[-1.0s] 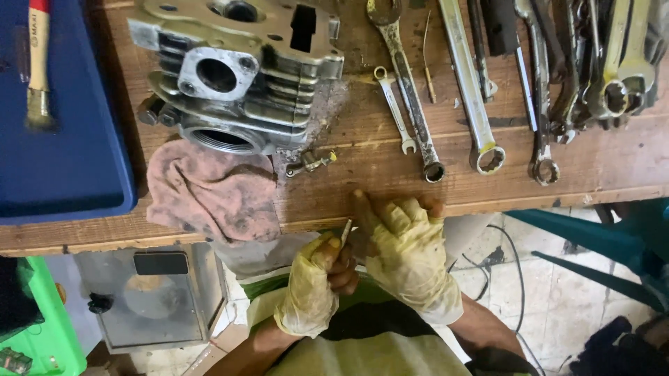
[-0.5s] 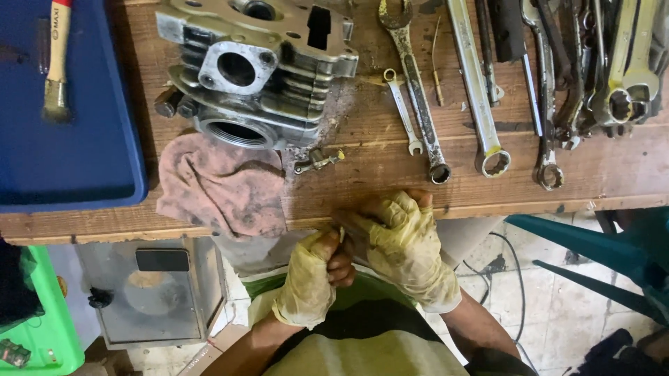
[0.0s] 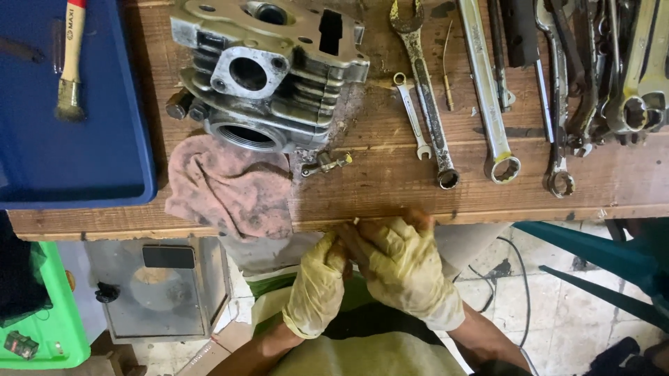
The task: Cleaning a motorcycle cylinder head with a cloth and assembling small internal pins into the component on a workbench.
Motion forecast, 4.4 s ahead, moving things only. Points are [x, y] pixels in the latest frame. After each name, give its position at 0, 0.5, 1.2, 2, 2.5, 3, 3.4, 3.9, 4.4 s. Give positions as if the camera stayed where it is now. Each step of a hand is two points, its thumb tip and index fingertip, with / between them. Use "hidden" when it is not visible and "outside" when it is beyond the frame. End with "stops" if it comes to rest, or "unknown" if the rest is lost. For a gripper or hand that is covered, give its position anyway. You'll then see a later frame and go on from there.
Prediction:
brown sanding stick: [354, 243] [364, 228] [360, 244] [357, 240] [354, 235] [369, 213] [351, 222] [350, 240] [349, 238]
left hand: [337, 244]/[352, 241] [348, 240]/[354, 253] [346, 241]/[358, 238] [339, 240]/[340, 254] [341, 239]/[340, 252] [345, 243]/[334, 257] [338, 238]/[334, 255] [344, 239]/[350, 252] [344, 242]/[350, 249]
right hand: [360, 243]/[341, 220] [358, 249]/[350, 210] [365, 262]/[347, 223] [362, 256]/[344, 223] [361, 252]/[349, 225] [372, 232]/[355, 201] [360, 236]/[359, 234] [357, 253]/[344, 234] [359, 255]/[343, 227]

